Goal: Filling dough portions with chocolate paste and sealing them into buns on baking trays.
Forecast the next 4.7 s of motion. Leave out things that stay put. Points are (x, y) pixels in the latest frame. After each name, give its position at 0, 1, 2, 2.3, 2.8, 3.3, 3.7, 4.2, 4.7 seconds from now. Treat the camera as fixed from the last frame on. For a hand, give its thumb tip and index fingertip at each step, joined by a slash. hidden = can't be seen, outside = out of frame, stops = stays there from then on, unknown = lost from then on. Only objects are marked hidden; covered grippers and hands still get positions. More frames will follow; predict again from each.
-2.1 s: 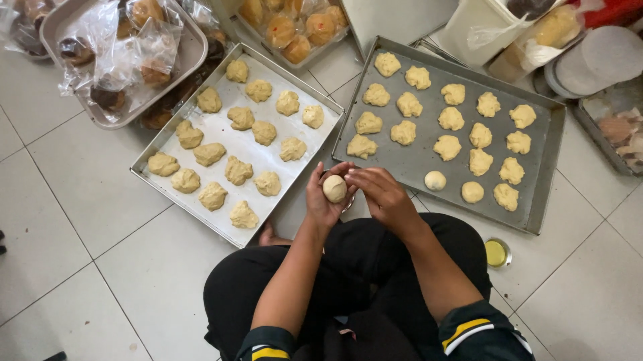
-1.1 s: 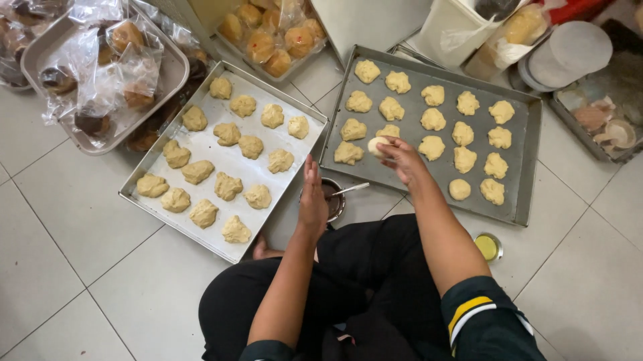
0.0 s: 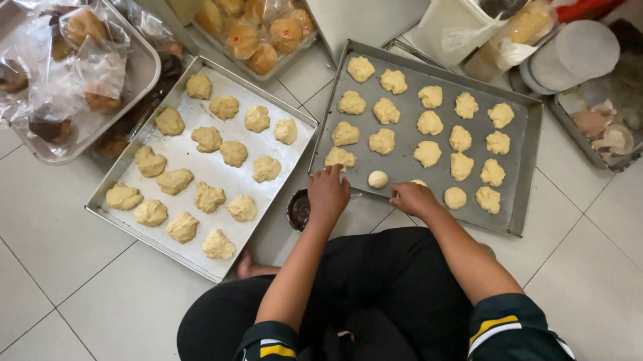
dark gray baking tray with dough portions: (426, 137) (434, 138) (428, 141) (430, 133) (435, 129) (438, 127) (436, 134) (440, 139) (434, 144)
metal pan with oval molds: hidden hidden hidden hidden hidden hidden (373, 183) (371, 203) (396, 239)
left hand: (345, 181)/(341, 167) (317, 208)/(320, 185) (362, 170)/(360, 180) (354, 152)/(359, 164) (357, 133)/(355, 150) (361, 124)/(357, 142) (362, 129)/(358, 149) (361, 136)/(356, 154) (358, 150)/(352, 166)
right hand: (394, 200)/(396, 199) (391, 189)/(390, 185) (401, 206)/(393, 207) (368, 217)/(366, 218) (352, 174)/(355, 176) (371, 159)/(377, 166) (364, 193)/(365, 181) (390, 237)/(377, 237) (439, 235)/(417, 224)

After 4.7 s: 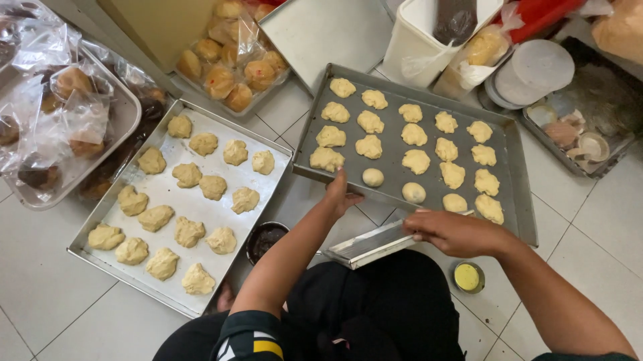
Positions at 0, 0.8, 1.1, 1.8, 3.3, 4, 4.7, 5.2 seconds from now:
dark gray baking tray with dough portions: (412, 152) (415, 146) (412, 156) (397, 155) stops
metal pan with oval molds: (380, 242) (508, 252) (548, 209) (477, 180) (580, 312) stops
left hand: (342, 164)/(339, 181) (337, 181)/(350, 186) (334, 188)/(337, 198) (321, 196)/(327, 188) (215, 249)/(214, 234) (266, 244)/(255, 248) (264, 249)/(249, 251) (263, 246)/(247, 247)
right hand: (421, 234)/(400, 226) (621, 264)/(604, 263) (631, 259)/(625, 249) (587, 218)/(578, 208) (367, 258)/(362, 250) (289, 231)/(274, 231) (414, 199)/(399, 191) (469, 286)/(464, 265)

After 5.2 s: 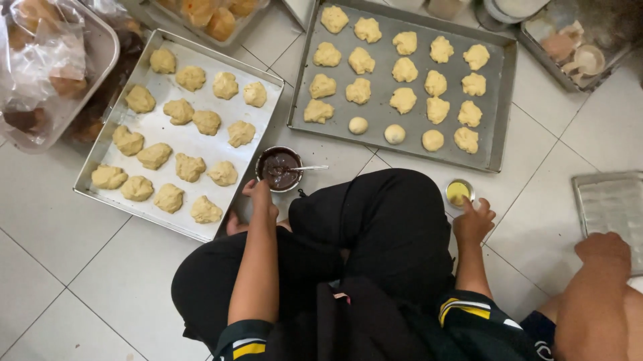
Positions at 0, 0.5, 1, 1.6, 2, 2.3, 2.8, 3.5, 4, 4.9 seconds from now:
empty silver baking tray: (298, 10) (298, 10) (298, 10) (298, 10) (298, 10) (298, 10) (298, 10) outside outside outside
lumpy dough portion: (318, 111) (318, 111) (318, 111) (318, 111) (314, 115) (313, 114) (326, 98) stops
small bowl of chocolate paste: (279, 169) (282, 168) (296, 162) stops
left hand: (267, 180)/(251, 181) (274, 180)/(259, 175) (248, 164)/(229, 158) (230, 157)/(210, 154) (228, 155)/(211, 149) (232, 151)/(217, 145) (299, 87)/(301, 77) (301, 23)/(293, 25) (299, 11)/(286, 4) (240, 45)/(220, 27)
right hand: (465, 215)/(463, 197) (464, 199)/(466, 201) (466, 191)/(468, 189) (340, 116)/(332, 106) (327, 126)/(325, 122) (325, 124)/(323, 120) (325, 86)/(323, 75) (302, 86)/(307, 86) (300, 91)/(301, 86) (304, 98)/(304, 88)

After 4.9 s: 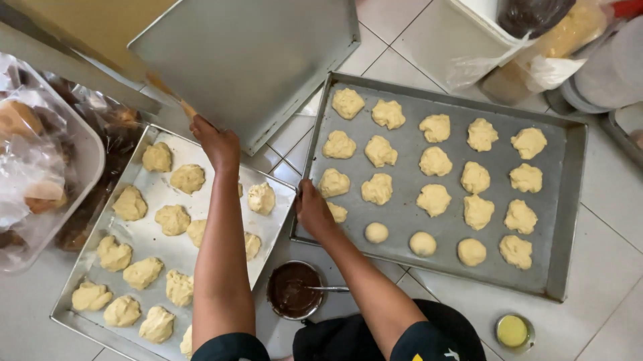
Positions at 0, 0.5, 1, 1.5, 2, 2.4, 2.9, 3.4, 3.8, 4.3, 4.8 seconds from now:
empty silver baking tray: (251, 62) (241, 74) (252, 99) stops
lumpy dough portion: (337, 213) (337, 213) (337, 213) (337, 213) (328, 202) (331, 208) (276, 339) (283, 332) (303, 309) (268, 321) (284, 304)
left hand: (223, 134)/(199, 115) (229, 141)/(200, 129) (219, 145)/(180, 126) (234, 264)/(208, 240) (286, 284)/(275, 262) (272, 280)/(267, 262) (225, 299)/(265, 314) (265, 296)/(286, 296) (263, 291)/(275, 264) (269, 296)/(245, 258) (265, 289)/(260, 259)
right hand: (300, 199)/(300, 188) (299, 199)/(306, 183) (318, 186)/(315, 181) (352, 186)/(347, 183) (327, 202)/(337, 192) (339, 207)/(338, 187) (297, 322)/(300, 272) (300, 315)/(290, 294) (334, 278)/(323, 272) (290, 343)/(285, 338) (316, 285)/(302, 274)

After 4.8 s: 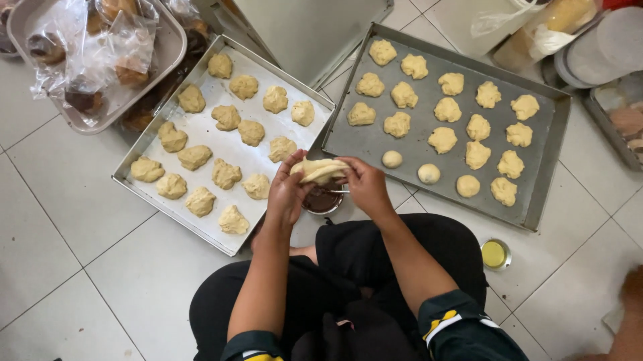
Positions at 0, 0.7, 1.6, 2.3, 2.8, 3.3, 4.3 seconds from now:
lumpy dough portion: (320, 171) (332, 174) (323, 178) (324, 187) (326, 174) (334, 186) (325, 185)
left hand: (301, 173)/(299, 152) (320, 171)/(331, 149) (320, 173)/(313, 159) (310, 170)/(332, 158) (324, 167)/(324, 153) (316, 165)/(312, 151) (310, 167)/(324, 185)
right hand: (344, 170)/(335, 158) (344, 170)/(348, 168) (332, 166)/(343, 169) (326, 178)/(330, 162) (341, 159)/(329, 164) (336, 182)/(332, 177) (353, 163)/(345, 150)

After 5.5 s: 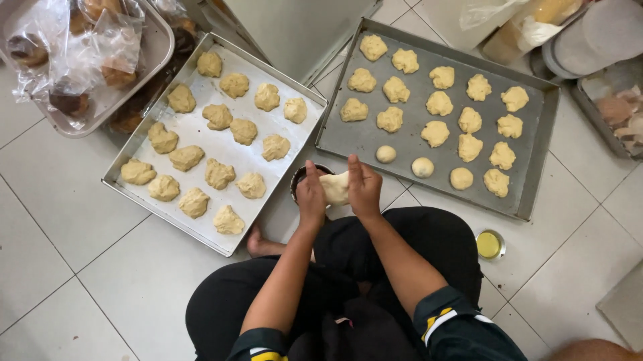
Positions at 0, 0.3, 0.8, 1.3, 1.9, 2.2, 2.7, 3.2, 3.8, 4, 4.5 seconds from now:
lumpy dough portion: (336, 188) (334, 197) (331, 178) (330, 188) (317, 178) (328, 187) (323, 184) (322, 175) (308, 173) (308, 173) (331, 181)
left hand: (307, 163)/(331, 181) (319, 170)/(332, 184) (308, 161)/(322, 173) (310, 161)/(317, 187) (275, 159)/(311, 162) (316, 165)/(320, 181) (306, 156)/(316, 175) (316, 168)/(322, 166) (289, 155)/(301, 143) (290, 157)/(299, 143) (316, 166)/(324, 172)
right hand: (354, 158)/(347, 183) (337, 174)/(328, 190) (347, 157)/(343, 163) (339, 182)/(339, 154) (333, 179)/(329, 172) (329, 191)/(325, 181) (341, 171)/(335, 170) (312, 212)/(302, 197) (306, 234)/(298, 185) (322, 191)/(323, 159) (346, 157)/(341, 159)

